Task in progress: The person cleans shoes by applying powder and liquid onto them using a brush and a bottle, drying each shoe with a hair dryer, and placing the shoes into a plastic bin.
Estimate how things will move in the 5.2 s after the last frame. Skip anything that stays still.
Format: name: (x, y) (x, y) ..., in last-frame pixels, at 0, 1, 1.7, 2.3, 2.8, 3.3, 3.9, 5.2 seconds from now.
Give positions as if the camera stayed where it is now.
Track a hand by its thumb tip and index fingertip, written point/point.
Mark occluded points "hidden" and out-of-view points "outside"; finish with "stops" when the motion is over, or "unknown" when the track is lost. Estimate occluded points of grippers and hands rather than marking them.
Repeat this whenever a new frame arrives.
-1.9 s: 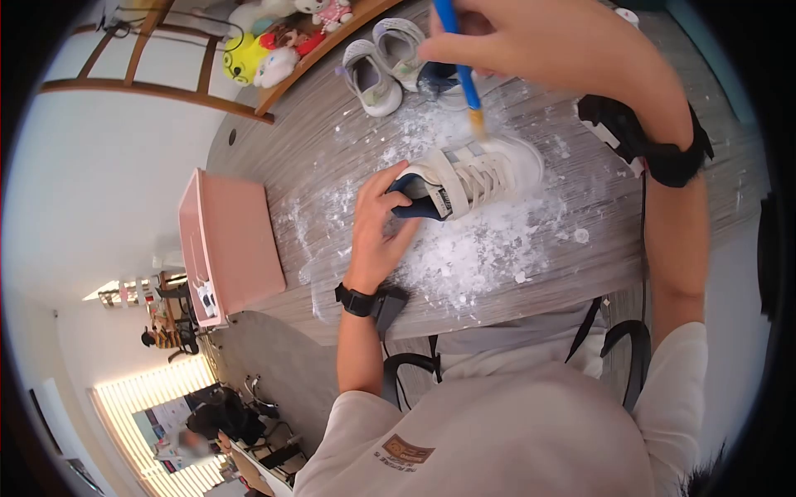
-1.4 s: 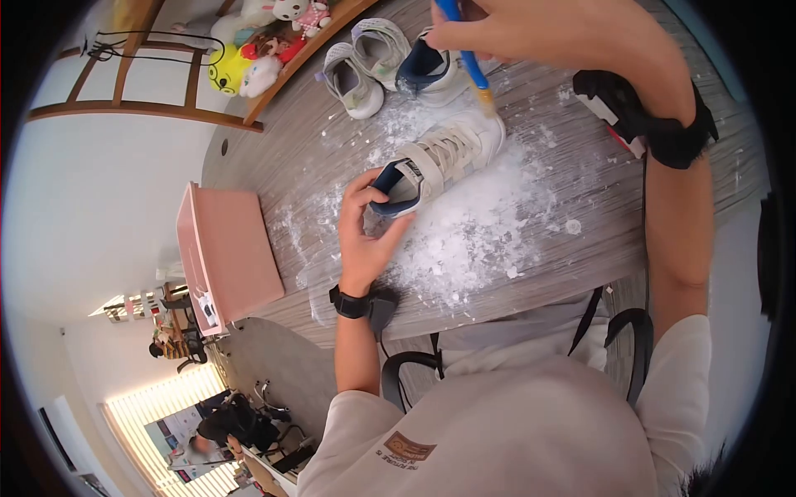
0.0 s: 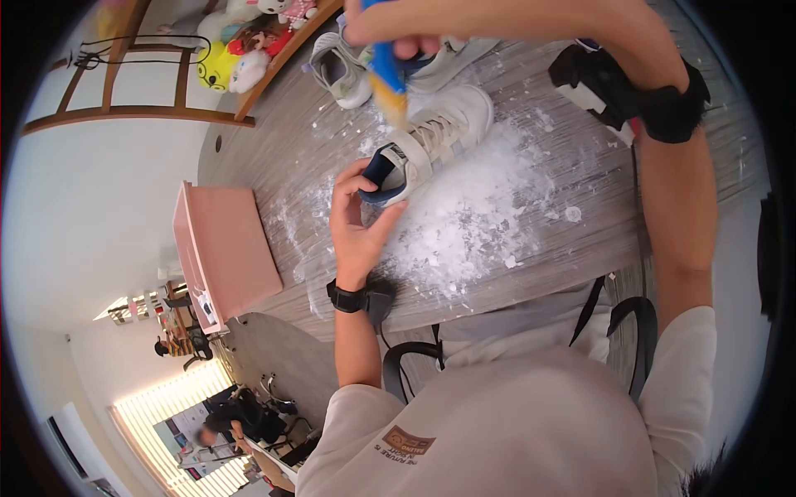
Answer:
white sneaker with navy lining: (427, 140) (406, 140) (401, 144) (434, 157) (414, 158) (405, 155) (396, 152) (391, 144)
blue-handled brush: (384, 60) (388, 69) (406, 49) (401, 64) (346, 133) (324, 137) (345, 102) (381, 66)
left hand: (406, 206)/(376, 186) (384, 194)/(357, 177) (366, 185)/(348, 159) (421, 224)/(381, 169) (394, 209)/(369, 178) (405, 210)/(357, 166) (399, 206)/(350, 164) (391, 202)/(344, 160)
right hand: (367, 15)/(459, 21) (395, 34)/(468, 23) outside (383, 31)/(459, 16) (324, 103)/(396, 89) (312, 115)/(375, 97) (324, 58)/(390, 38) (375, 52)/(422, 31)

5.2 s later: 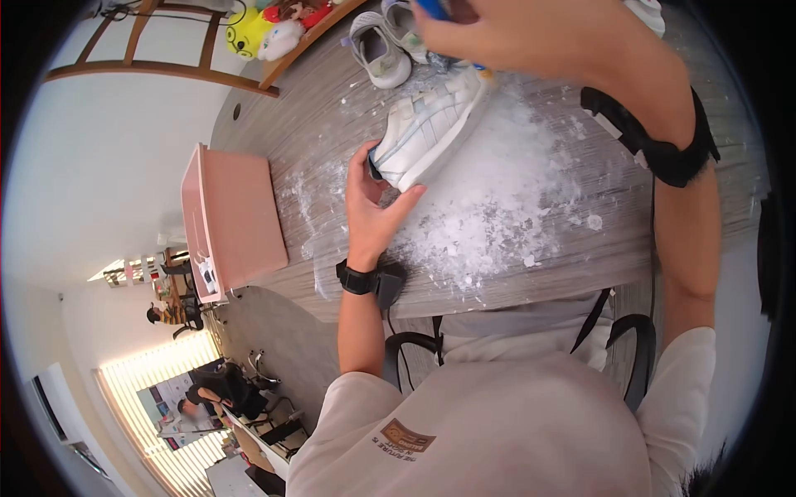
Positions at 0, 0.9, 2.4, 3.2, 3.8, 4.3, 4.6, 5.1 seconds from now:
white sneaker with navy lining: (427, 128) (405, 163) (430, 134) (456, 159) (434, 204) (420, 212) (409, 211) (394, 215)
blue-handled brush: (454, 43) (365, 112) (449, 74) (494, 94) (423, 108) (407, 107) (405, 82) (380, 140)
left hand: (419, 186)/(376, 137) (415, 187)/(373, 139) (412, 184)/(370, 135) (431, 199)/(412, 171) (416, 199)/(406, 174) (394, 203)/(394, 188) (373, 200)/(383, 198) (345, 188)/(363, 177)
right hand: (454, 29)/(496, 21) (343, 133)/(402, 85) (419, 40)/(483, 29) (453, 48)/(510, 50) (424, 76)/(479, 67) (401, 81)/(463, 80) (418, 41)/(478, 49) (382, 126)/(415, 120)

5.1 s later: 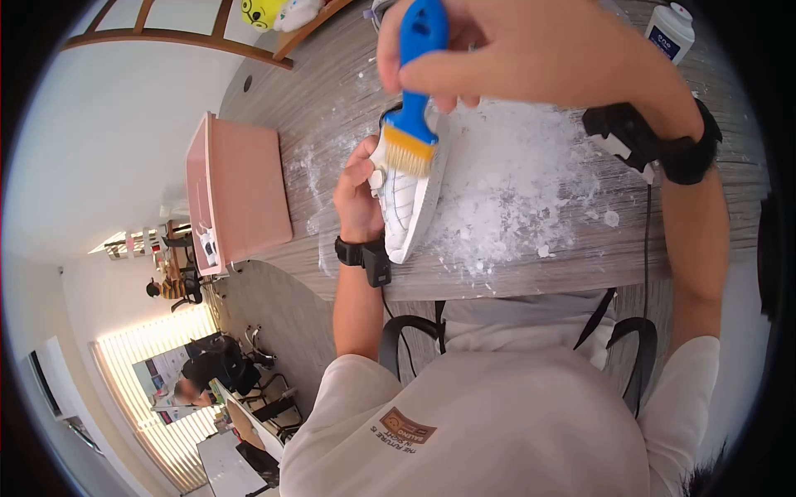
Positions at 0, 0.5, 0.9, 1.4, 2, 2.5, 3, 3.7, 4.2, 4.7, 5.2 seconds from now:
white sneaker with navy lining: (408, 193) (405, 194) (396, 196) (393, 192) (404, 181) (423, 161) stops
blue-handled brush: (414, 102) (455, 43) (433, 55) (456, 53) (431, 48) (455, 53) (447, 65) (432, 48) (445, 45) (432, 58) (461, 78)
left hand: (360, 161)/(378, 151) (347, 198)/(379, 160) (335, 207)/(377, 154) (349, 193)/(365, 188) (362, 167)/(370, 175) (383, 145)/(397, 124) (398, 150)/(399, 125) (386, 144)/(391, 125) stops
right hand: (421, 84)/(451, 86) outside/(486, 21) outside/(453, 21) outside/(483, 23) outside/(456, 14) (453, 6)/(503, 15) (446, 34)/(488, 52) (441, 31)/(460, 30) (452, 23)/(471, 31) (441, 24)/(489, 42) (457, 42)/(512, 67)

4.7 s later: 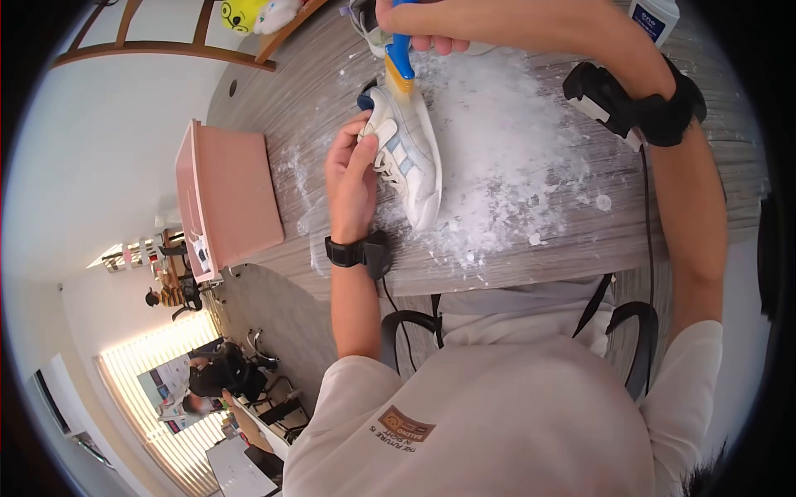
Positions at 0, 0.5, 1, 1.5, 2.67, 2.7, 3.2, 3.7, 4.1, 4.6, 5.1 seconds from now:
blue-handled brush: (399, 48) (429, 65) (427, 77) (398, 34) (410, 53) (405, 46) (401, 43) (394, 40) (389, 59) (403, 49) (401, 55)
left hand: (366, 137)/(371, 120) (366, 137)/(372, 118) (368, 137)/(373, 117) (369, 136)/(376, 118) (367, 136)/(373, 118) (368, 137)/(373, 119) (369, 138)/(375, 120) (369, 138)/(374, 120) (361, 137)/(374, 119) (346, 134)/(371, 113) (352, 137)/(372, 113)
right hand: (404, 13)/(458, 27) (421, 29)/(483, 51) (401, 34)/(466, 59) (398, 11)/(425, 13) (404, 23)/(448, 28) (401, 24)/(441, 28) (413, 15)/(462, 29) (407, 17)/(465, 23) (411, 32)/(466, 44) (417, 18)/(481, 25) (414, 25)/(495, 25)

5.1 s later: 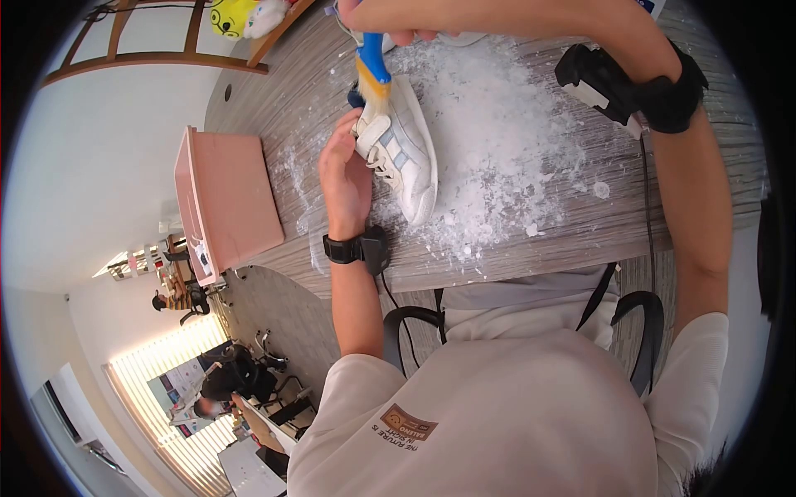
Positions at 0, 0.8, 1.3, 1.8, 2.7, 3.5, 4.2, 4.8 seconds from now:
white sneaker with navy lining: (399, 145) (404, 151) (405, 147) (394, 115) (400, 103) (380, 130) (373, 132) (350, 145)
blue-handled brush: (371, 50) (386, 84) (372, 46) outside (422, 5) (363, 46) (369, 22) (358, 49)
left hand: (342, 135)/(362, 109) (351, 134)/(358, 113) (385, 142)/(373, 119) (379, 149)/(380, 121) (399, 174)/(391, 150) (387, 196)/(375, 173) (376, 191)/(356, 185) (350, 180)/(353, 182)
right hand: (380, 17)/(467, 9) (378, 51)/(458, 48) outside outside outside/(482, 10) (407, 24)/(391, 30) (380, 10)/(377, 6) (361, 27)/(360, 17)

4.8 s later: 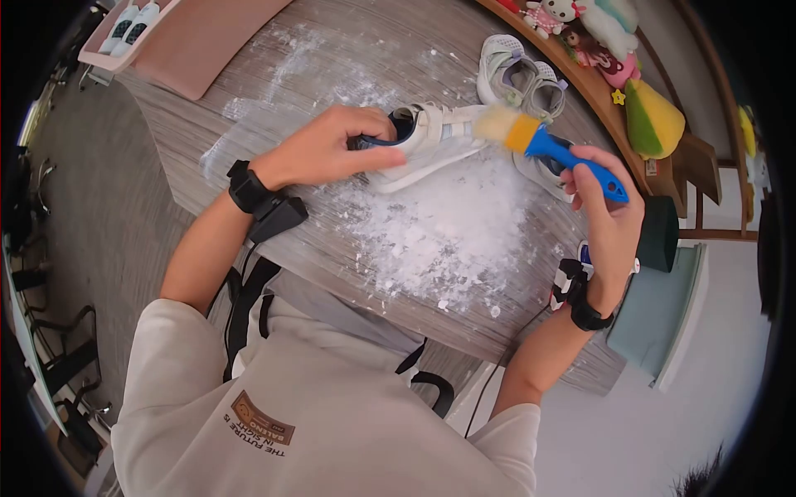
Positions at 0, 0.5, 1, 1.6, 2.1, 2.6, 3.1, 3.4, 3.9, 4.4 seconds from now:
white sneaker with navy lining: (429, 140) (424, 140) (423, 144) (432, 131) (424, 139) (422, 136) (443, 139) (446, 145) (450, 170) (450, 168)
blue-handled brush: (550, 148) (552, 140) (533, 153) (459, 189) (559, 150) (481, 203) (574, 172) (576, 166) (587, 188) (593, 186)
left hand: (397, 160)/(377, 153) (375, 107)/(384, 140) (372, 110)/(386, 141) (372, 98)/(378, 137) (371, 100)/(379, 136) (380, 112)/(384, 131) (389, 161)/(407, 148) (385, 162)/(406, 157) (389, 177)/(409, 179) (386, 178)/(405, 177)
right hand: (582, 167)/(577, 150) (577, 165)/(576, 143) (563, 172)/(558, 155) (490, 217)/(487, 189) (580, 167)/(575, 151) (483, 220)/(492, 196) (589, 174)/(584, 170) (589, 165)/(587, 160) (607, 183)/(602, 186) (606, 180)/(599, 183)

